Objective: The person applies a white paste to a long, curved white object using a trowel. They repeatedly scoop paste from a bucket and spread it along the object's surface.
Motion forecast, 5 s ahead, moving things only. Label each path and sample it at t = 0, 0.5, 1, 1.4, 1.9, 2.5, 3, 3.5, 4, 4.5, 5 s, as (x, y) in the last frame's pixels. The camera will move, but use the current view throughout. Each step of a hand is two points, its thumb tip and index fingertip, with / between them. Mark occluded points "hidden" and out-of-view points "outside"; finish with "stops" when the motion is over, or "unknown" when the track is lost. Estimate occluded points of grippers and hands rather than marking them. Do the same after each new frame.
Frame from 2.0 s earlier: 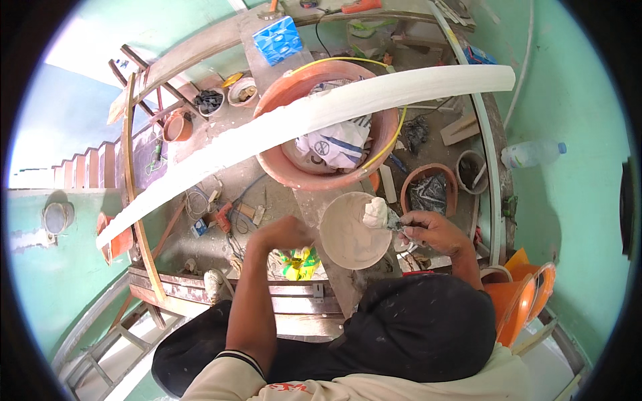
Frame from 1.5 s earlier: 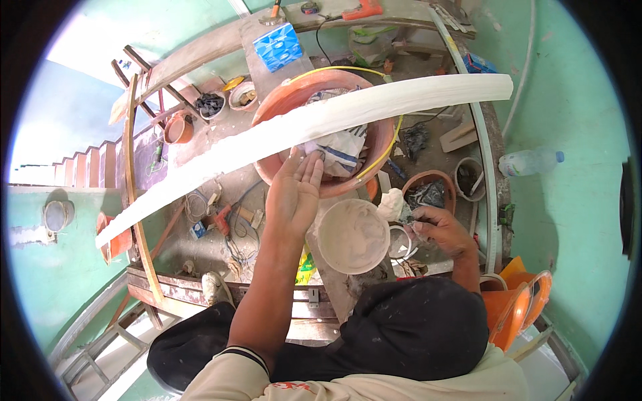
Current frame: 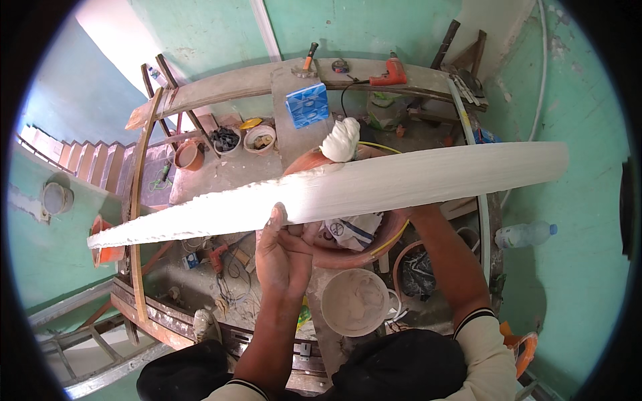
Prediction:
long white plaster cornice strip: (304, 196) (307, 195) (309, 193) (315, 192) (317, 189) (320, 188) (319, 188) (317, 187) (315, 189) (300, 202) (312, 202)
small metal trowel: (344, 148) (393, 147) (437, 146) (456, 133) (477, 137) (491, 138) (487, 140) (490, 129) (467, 193) (470, 214) (463, 234)
left hand: (272, 210)/(282, 195) (271, 212)/(281, 194) (269, 213)/(279, 194) (268, 215)/(278, 194) (261, 215)/(274, 196) (260, 215)/(273, 196) (259, 215)/(271, 195) (256, 214)/(268, 194) (274, 206)/(283, 190) (307, 205)/(293, 198) (304, 215)/(308, 207)
right hand: (387, 181)/(367, 163) (413, 180)/(396, 150) (424, 180)/(408, 146) (456, 156)/(429, 134) (450, 172)/(433, 145) (480, 156)/(466, 137) (486, 168)/(472, 134) (474, 156)/(477, 141) (474, 188)/(468, 181) (472, 230)/(470, 220) (464, 254)/(462, 241)

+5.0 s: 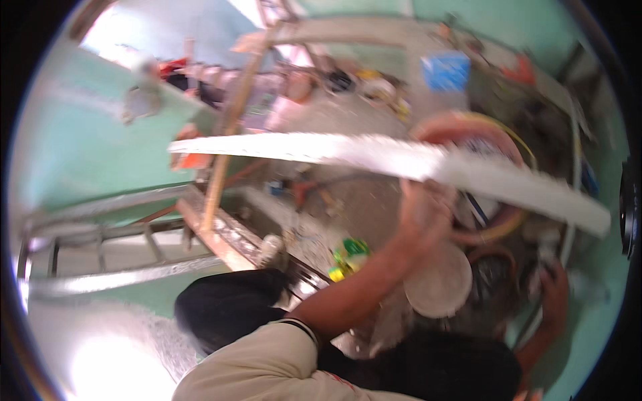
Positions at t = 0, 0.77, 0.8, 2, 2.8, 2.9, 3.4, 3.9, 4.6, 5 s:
small metal trowel: (547, 251) (457, 278) (457, 278) (442, 263) (474, 263) (468, 260) (458, 280) (456, 287) (482, 283) (547, 236)
small white paste bucket: (438, 279) (436, 276) (438, 277) (437, 266) (439, 270) (443, 267) (454, 265) (476, 265) (414, 263) (406, 264)
left hand: (423, 173)/(426, 167) (410, 271)/(407, 263) (411, 271)/(410, 262) (419, 266)/(419, 235) (423, 261)/(424, 236) (431, 259)/(428, 235) (438, 267)/(440, 238) (456, 284)/(464, 248) (396, 236)/(401, 235) (388, 247)/(382, 240)
right hand: (541, 271)/(542, 258) (471, 293)/(468, 285) (469, 290)/(466, 283) (454, 270)/(449, 269) (477, 277)/(477, 266) (474, 279)/(474, 269) (463, 298)/(463, 288) (460, 304)/(462, 300) (484, 298)/(478, 294) (542, 244)/(540, 239)

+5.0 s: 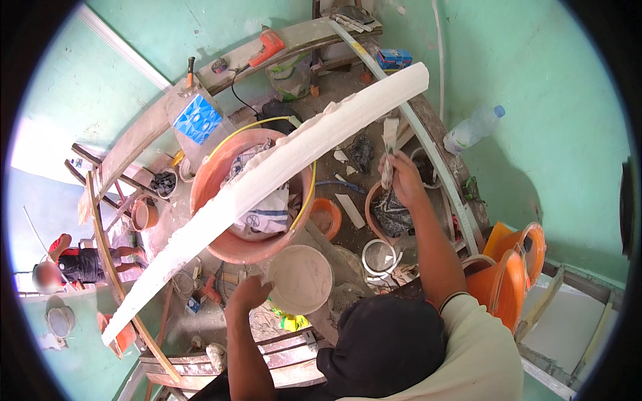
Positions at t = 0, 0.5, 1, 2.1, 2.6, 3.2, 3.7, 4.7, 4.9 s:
long white plaster cornice strip: (238, 197) (238, 197) (238, 197) (260, 191) stops
small metal trowel: (389, 146) (350, 90) (366, 91) (401, 76) (406, 72) (412, 68) hidden hidden (405, 71)
left hand: (270, 283)/(266, 280) (335, 196)/(343, 188) (308, 160)/(326, 153) (304, 146)/(311, 138) stops
right hand: (390, 156)/(385, 155) (365, 105)/(347, 102) (373, 106)/(355, 97) (399, 94)/(383, 84) (406, 90)/(390, 81) (407, 85)/(391, 81) (414, 88)/(398, 78) (395, 100)/(398, 93) (390, 99)/(393, 91)

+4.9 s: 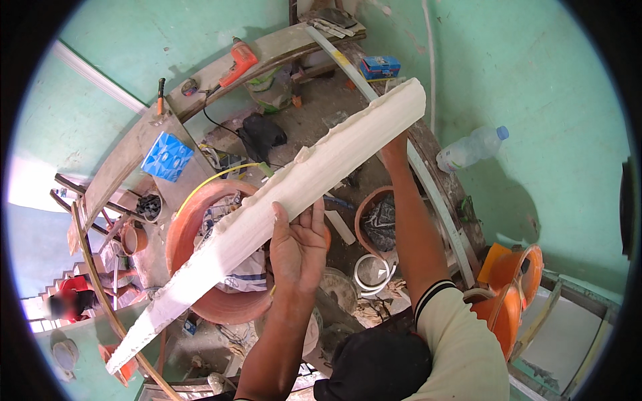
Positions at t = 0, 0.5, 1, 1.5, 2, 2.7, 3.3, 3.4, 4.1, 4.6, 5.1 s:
long white plaster cornice strip: (238, 239) (237, 239) (211, 246) stops
small metal trowel: (393, 85) (371, 162) (369, 224) (336, 278) (366, 314) (408, 239) (364, 293) (354, 307) (402, 265) (415, 137) (401, 129)
small white paste bucket: (298, 329) (298, 329) (298, 329) (299, 319) (333, 300) (339, 284) (348, 280) (351, 275) (328, 303) (289, 311) (288, 315)
left hand: (273, 205)/(285, 187) (275, 203)/(283, 182) (266, 327)/(266, 328) (272, 334)/(271, 322) (313, 320)/(310, 290) (318, 322)/(305, 256) (325, 324)/(303, 259) (328, 320)/(306, 260) (287, 304)/(298, 290) (257, 308)/(261, 302) (255, 313)/(251, 297)
right hand: (376, 120)/(380, 109) (360, 164)/(366, 155) (359, 242)/(360, 238) (331, 300)/(331, 289) (400, 320)/(386, 309) (434, 262)/(422, 248) (378, 303)/(367, 310) (369, 312)/(356, 317) (418, 283)/(395, 281) (406, 151)/(406, 136) (391, 139)/(395, 131)

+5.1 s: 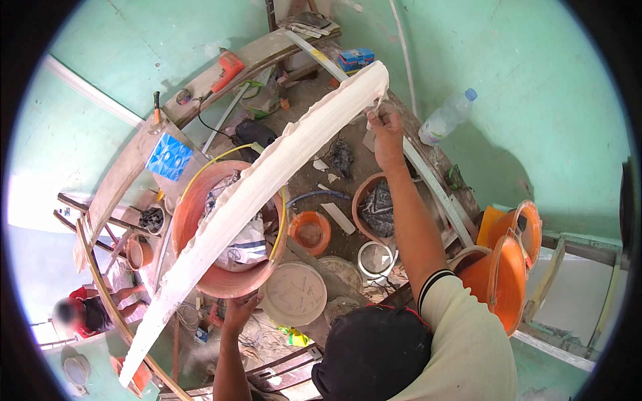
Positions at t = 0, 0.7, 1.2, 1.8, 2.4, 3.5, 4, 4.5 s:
small metal trowel: (377, 104) (337, 155) (379, 100) (389, 117) (365, 126) (325, 156) (345, 150) (350, 195)
left hand: (262, 297)/(257, 283) (253, 294)/(259, 291) (252, 293)/(259, 290) (255, 291)/(261, 287) (254, 294)/(260, 290) (252, 293)/(258, 287) (268, 303)/(267, 296) (273, 305)/(270, 292)
right hand: (369, 114)/(372, 107) (344, 163)/(348, 154) (375, 110)/(380, 103) (381, 131)/(385, 126) (353, 142)/(359, 134) (330, 166)/(320, 170) (339, 173)/(341, 160) (341, 212)/(346, 204)

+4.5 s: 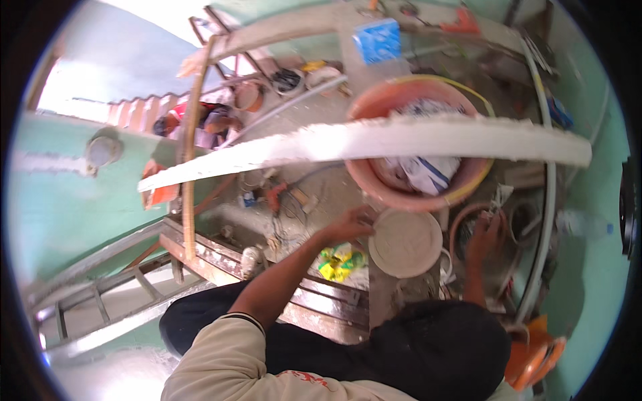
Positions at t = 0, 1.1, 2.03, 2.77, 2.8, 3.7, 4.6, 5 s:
long white plaster cornice strip: (378, 137) (378, 137) (378, 137) (378, 137) (378, 137) (390, 133) (397, 126) (397, 125)
small metal trowel: (497, 205) (506, 248) (485, 257) (501, 248) (500, 246) (521, 196) (493, 165) (502, 160)
small white paste bucket: (405, 242) (522, 230) (531, 236) (429, 248) (423, 246) (412, 244) stops
left hand: (372, 234)/(375, 221) (478, 238)/(489, 200) (485, 245)/(501, 208) (392, 226)/(397, 222) (387, 224)/(392, 221) (319, 149)/(326, 140) (302, 146)/(309, 137) (299, 144)/(308, 136)
right hand: (482, 210)/(486, 207) (500, 272)/(510, 259) (492, 268)/(481, 261) (501, 269)/(489, 263) (500, 267)/(489, 260) (513, 216)/(512, 199) (488, 183)/(497, 172) (491, 178)/(501, 168)

